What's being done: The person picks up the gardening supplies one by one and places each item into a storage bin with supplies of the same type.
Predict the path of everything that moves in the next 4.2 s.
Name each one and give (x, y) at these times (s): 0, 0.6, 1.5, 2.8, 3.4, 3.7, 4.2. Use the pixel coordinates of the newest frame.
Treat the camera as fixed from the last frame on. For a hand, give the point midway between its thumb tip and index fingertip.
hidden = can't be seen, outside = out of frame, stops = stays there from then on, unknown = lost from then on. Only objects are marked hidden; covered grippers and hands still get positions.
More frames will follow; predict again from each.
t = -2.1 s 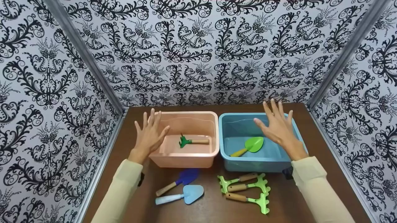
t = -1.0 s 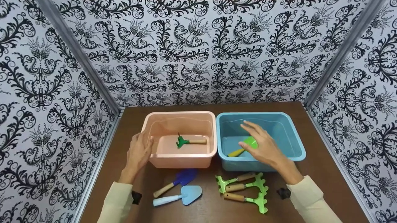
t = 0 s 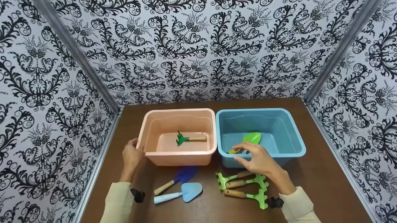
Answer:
right hand: (234, 156) (233, 167) (234, 186) (237, 196) (239, 198) (238, 198) (235, 195)

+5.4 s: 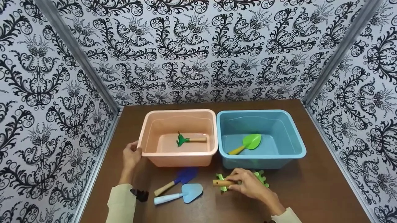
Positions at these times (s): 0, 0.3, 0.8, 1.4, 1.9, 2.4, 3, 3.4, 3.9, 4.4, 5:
light green toy rake with wooden handle: (236, 183) (236, 181) (235, 177) (234, 168) (228, 159) (219, 150) (212, 143) (207, 136) (201, 133) (194, 134) (190, 138)
right hand: (227, 186) (226, 184) (224, 180) (223, 171) (217, 162) (212, 150) (205, 142) (200, 135) (193, 132) (186, 133) (182, 138)

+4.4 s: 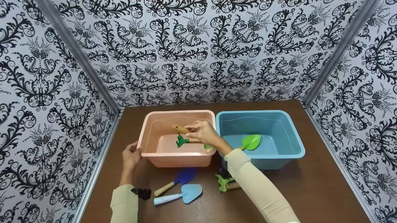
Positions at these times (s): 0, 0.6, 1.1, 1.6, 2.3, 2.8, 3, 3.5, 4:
light green toy rake with wooden handle: (194, 134) (189, 139) (191, 143) (190, 146) (191, 147) (186, 150) stops
right hand: (186, 134) (181, 139) (184, 143) (185, 147) (187, 148) (188, 145) (189, 143) (189, 141) (194, 140)

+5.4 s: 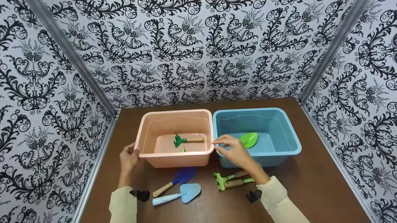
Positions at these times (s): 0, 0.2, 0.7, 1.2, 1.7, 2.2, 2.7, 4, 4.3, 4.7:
right hand: (214, 147) (218, 151) (225, 158) (229, 166) (234, 172) (239, 174) (240, 174) (240, 175) stops

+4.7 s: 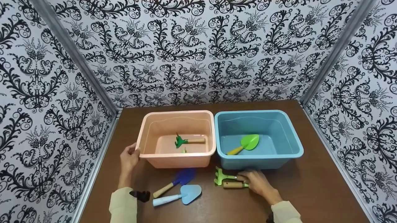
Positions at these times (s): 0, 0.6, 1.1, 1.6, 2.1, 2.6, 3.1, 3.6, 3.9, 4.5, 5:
light green toy rake with wooden handle: (235, 178) (235, 178) (233, 178) (229, 177) (228, 174) (225, 168) (223, 161) (219, 159) (216, 154) (210, 147) (206, 143)
right hand: (243, 179) (242, 181) (240, 182) (237, 181) (235, 179) (233, 171) (231, 164) (227, 161) (224, 156) (218, 150) (214, 146)

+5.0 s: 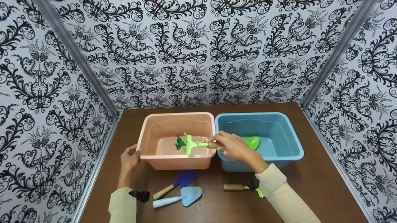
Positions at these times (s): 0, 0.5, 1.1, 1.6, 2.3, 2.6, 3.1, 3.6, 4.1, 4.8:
light green toy rake with wooden handle: (207, 145) (204, 141) (198, 135) (193, 134) (189, 139) (189, 143) (188, 147) (188, 152) (177, 152) (177, 152)
right hand: (215, 147) (212, 143) (205, 136) (200, 135) (197, 141) (196, 145) (196, 150) (192, 153) (197, 148) (197, 144)

